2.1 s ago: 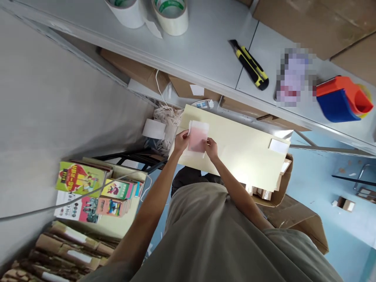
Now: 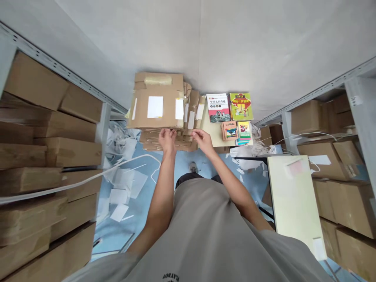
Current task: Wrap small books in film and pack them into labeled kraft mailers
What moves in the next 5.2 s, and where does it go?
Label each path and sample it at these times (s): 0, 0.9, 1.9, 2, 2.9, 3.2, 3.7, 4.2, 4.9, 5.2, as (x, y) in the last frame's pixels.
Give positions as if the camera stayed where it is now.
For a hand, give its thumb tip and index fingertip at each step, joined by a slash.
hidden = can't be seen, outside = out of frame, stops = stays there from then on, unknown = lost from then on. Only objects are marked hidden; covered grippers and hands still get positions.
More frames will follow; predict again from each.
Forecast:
kraft cardboard box with white labels: (156, 101) (216, 93) (321, 197) (322, 203) (310, 204) (314, 207) (317, 212) (312, 209) (312, 212) (309, 210)
left hand: (169, 126)/(165, 128) (189, 129)/(185, 126) (306, 177)/(307, 171) (316, 185)/(315, 178) (323, 192)/(318, 189) (325, 198)/(322, 191) (320, 206)/(328, 206) (320, 208)/(312, 201) (314, 207)/(335, 201) (311, 201)/(316, 199)
right hand: (192, 131)/(191, 132) (257, 120)/(268, 110) (345, 241)/(338, 242) (338, 240)/(333, 243) (329, 237)/(311, 226) (342, 241)/(322, 226) (345, 238)/(325, 227) (341, 239)/(322, 227) (342, 239)/(330, 233) (339, 237)/(328, 229)

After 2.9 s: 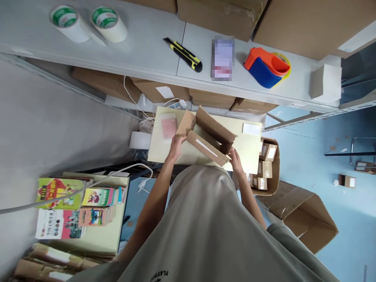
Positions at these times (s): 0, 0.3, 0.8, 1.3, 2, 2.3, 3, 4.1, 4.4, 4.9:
kraft cardboard box with white labels: (206, 137) (208, 138) (210, 143) (209, 143) (211, 145) (209, 147) (209, 146) (212, 145) stops
orange and blue tape dispenser: (267, 67) (267, 67) (267, 67) (267, 67) (267, 67) (267, 67) (267, 67) (265, 64) (237, 111) (202, 142)
left hand: (186, 133)/(185, 134) (192, 136)/(186, 133) (192, 158)/(196, 144) (198, 153)/(194, 151) (200, 150)/(195, 128) (195, 149)/(193, 144) (193, 143)/(192, 142) (244, 101)/(248, 96) (222, 130)/(219, 126) (197, 154)/(196, 149)
right hand: (232, 147)/(227, 146) (233, 144)/(225, 141) (230, 141)/(225, 140) (231, 143)/(228, 138) (231, 144)/(235, 133) (228, 147)/(229, 136) (229, 145)/(228, 141) (253, 73)/(264, 66) (229, 122)/(230, 117) (198, 154)/(200, 144)

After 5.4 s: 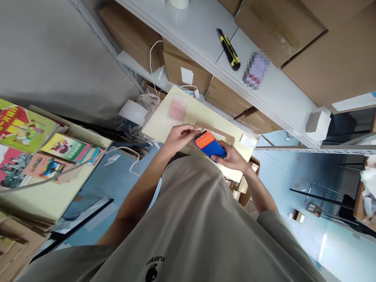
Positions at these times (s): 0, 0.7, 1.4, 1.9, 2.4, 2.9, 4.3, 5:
orange and blue tape dispenser: (210, 146) (226, 141) (210, 133) (211, 134) (222, 141) (222, 145) (245, 157) (248, 151)
left hand: (203, 132)/(198, 134) (188, 126)/(185, 130) (193, 130)/(190, 135) (200, 138)/(199, 124) (198, 146)/(202, 135) (203, 154)/(205, 130) (196, 152)/(210, 136) (211, 156)/(224, 129)
right hand: (209, 157)/(214, 152) (220, 145)/(233, 148) (201, 133)/(219, 137) (201, 136)/(219, 142) (213, 144)/(230, 147) (213, 148)/(224, 148) (239, 156)/(247, 157) (249, 150)/(252, 156)

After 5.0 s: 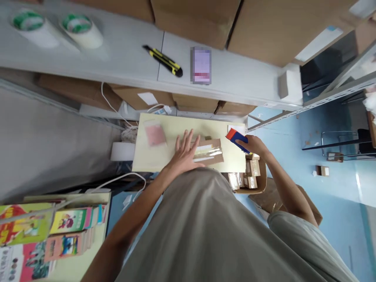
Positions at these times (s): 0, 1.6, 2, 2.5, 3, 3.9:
kraft cardboard box with white labels: (204, 151) (199, 153) (206, 143) (196, 136) (194, 139) (194, 141)
orange and blue tape dispenser: (238, 141) (238, 75) stops
left hand: (203, 164)/(201, 134) (185, 159)/(182, 157) (181, 145)/(180, 142) (178, 153)/(178, 150) (178, 139)/(177, 135) (178, 151)/(172, 144)
right hand: (237, 141)/(243, 144) (214, 150)/(216, 148) (228, 142)/(229, 138) (216, 151)/(213, 148) (212, 135)/(212, 134) (216, 140)/(218, 137)

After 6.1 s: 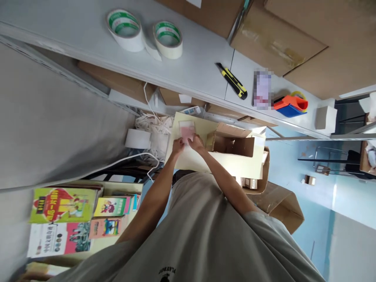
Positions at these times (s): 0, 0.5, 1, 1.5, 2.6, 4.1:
pink book in translucent wrap: (187, 132) (183, 129) (190, 135) (240, 133) (236, 147) hidden
right hand: (188, 139)/(190, 135) (187, 135)/(187, 133) (190, 138)/(191, 138) (238, 140)/(234, 137) (243, 146)/(238, 145) (243, 140)/(250, 130)

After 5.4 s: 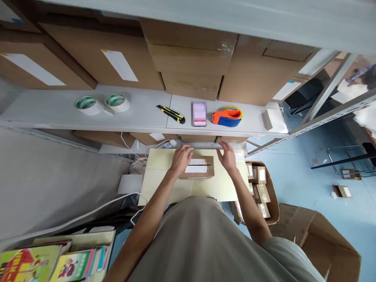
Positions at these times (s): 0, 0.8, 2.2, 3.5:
orange and blue tape dispenser: (227, 118) (219, 140) (173, 191) (171, 161)
left hand: (190, 153)/(194, 150) (206, 161)/(207, 157) (165, 178)/(169, 180) (183, 164)/(184, 167)
right hand: (218, 148)/(217, 143) (214, 146)/(220, 142) (169, 195)/(183, 190) (165, 169)/(181, 167)

